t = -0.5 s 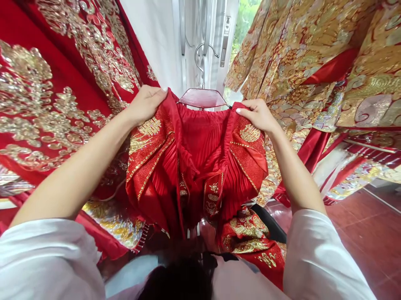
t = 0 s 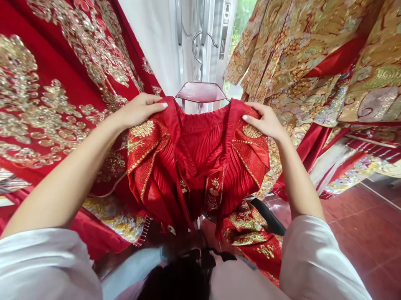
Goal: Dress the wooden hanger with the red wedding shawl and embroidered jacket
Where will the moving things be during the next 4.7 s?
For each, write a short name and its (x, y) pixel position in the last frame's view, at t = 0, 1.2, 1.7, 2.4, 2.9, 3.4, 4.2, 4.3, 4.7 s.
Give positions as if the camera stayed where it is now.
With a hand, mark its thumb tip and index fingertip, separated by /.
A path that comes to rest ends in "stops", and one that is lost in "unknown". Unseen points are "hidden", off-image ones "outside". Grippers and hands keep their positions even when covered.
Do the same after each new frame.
left hand: (167, 104)/(165, 114) (168, 106)/(164, 114) (155, 94)/(163, 108) (167, 97)/(162, 110) (163, 102)/(156, 117) unknown
right hand: (241, 116)/(238, 107) (259, 121)/(256, 110) (244, 101)/(246, 116) (239, 103)/(243, 118) (243, 128)/(253, 109) (244, 112)/(246, 110) (249, 107)/(240, 112) (247, 109)/(239, 111) (247, 141)/(249, 133)

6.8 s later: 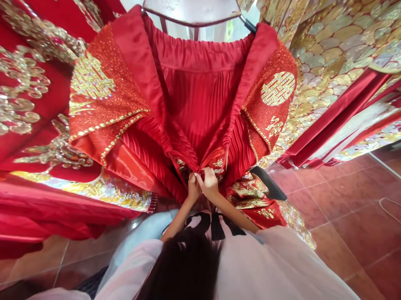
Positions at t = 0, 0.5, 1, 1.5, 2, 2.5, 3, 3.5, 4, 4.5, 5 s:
red pleated wedding shawl: (188, 117) (191, 114) (190, 118) (190, 118) (190, 122) (187, 122) (187, 126) (189, 123) (190, 125) (191, 122) (192, 126)
left hand: (199, 174)/(200, 179) (197, 179)/(197, 182) (195, 173)/(190, 170) (199, 165)/(201, 165) (199, 170)/(201, 172) (202, 174)/(204, 176) (194, 164)/(201, 167) (200, 172)/(204, 174) (186, 167)/(191, 163) (200, 160)/(188, 159) (156, 163)/(145, 161)
right hand: (197, 174)/(199, 174) (191, 177)/(195, 185) (197, 163)/(194, 170) (200, 156)/(198, 163) (200, 148)/(195, 156) (195, 148)/(201, 159) (198, 173)/(200, 176) (202, 163)/(206, 170) (199, 167)/(203, 171) (201, 170)/(204, 176) (202, 170)/(206, 177)

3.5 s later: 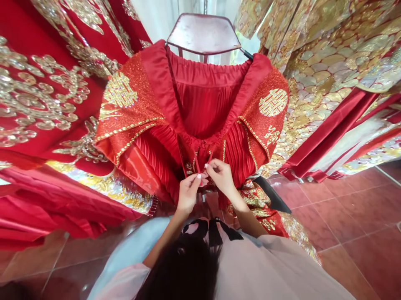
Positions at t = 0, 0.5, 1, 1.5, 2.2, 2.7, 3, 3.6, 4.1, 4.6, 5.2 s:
red pleated wedding shawl: (194, 129) (195, 131) (196, 128) (196, 132) (194, 137) (197, 137) (198, 139) (197, 137) (196, 136) (197, 139) (199, 136)
left hand: (201, 174)/(206, 177) (189, 168)/(194, 165) (202, 162)/(192, 162) (161, 165)/(152, 162) (188, 157)/(185, 163) (175, 127)/(162, 117) (199, 127)/(200, 125) (170, 95)/(168, 94) (165, 98)/(164, 98) (209, 110)/(205, 115) (194, 115)/(192, 120)
right hand: (203, 166)/(207, 173) (201, 169)/(204, 173) (203, 172)/(205, 178) (204, 172)/(207, 179) (224, 157)/(223, 152) (236, 127)/(234, 125) (207, 120)/(212, 121) (227, 101)/(240, 120) (223, 127)/(220, 130) (209, 109)/(198, 103) (224, 114)/(224, 117)

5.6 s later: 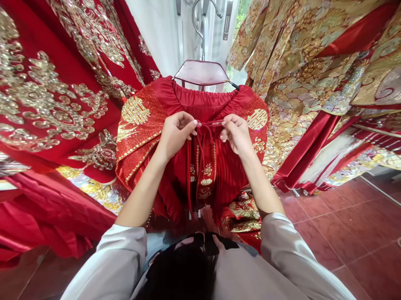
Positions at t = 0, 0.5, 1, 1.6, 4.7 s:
red pleated wedding shawl: (195, 150) (196, 150) (197, 152) (200, 150) (222, 152)
red and gold embroidered jacket: (242, 220) (242, 220) (242, 220) (242, 220) (165, 178)
left hand: (196, 123)/(194, 126) (192, 120)/(191, 125) (170, 94)/(166, 82) (152, 78)/(145, 104) (145, 182)/(140, 157)
right hand: (220, 121)/(224, 124) (225, 119)/(228, 121) (251, 106)/(252, 98) (258, 91)/(254, 103) (153, 119)/(158, 127)

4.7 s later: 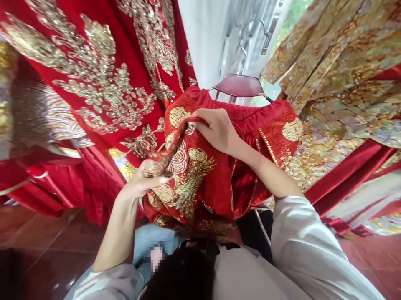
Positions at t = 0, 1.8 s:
red and gold embroidered jacket: (185, 175) (203, 170)
left hand: (170, 175)/(168, 151) (237, 109)/(229, 111)
right hand: (188, 121)/(190, 128) (220, 131)/(219, 132)

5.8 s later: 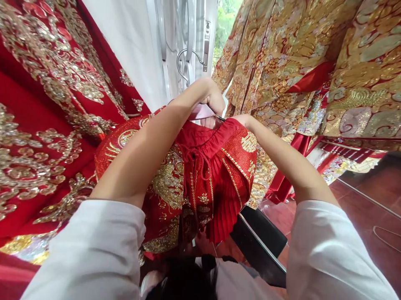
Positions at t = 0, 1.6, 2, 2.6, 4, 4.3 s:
red and gold embroidered jacket: hidden (168, 180) (170, 174) (173, 174) (185, 180) (187, 175)
wooden hanger with metal hook: hidden (203, 112) (190, 109) stops

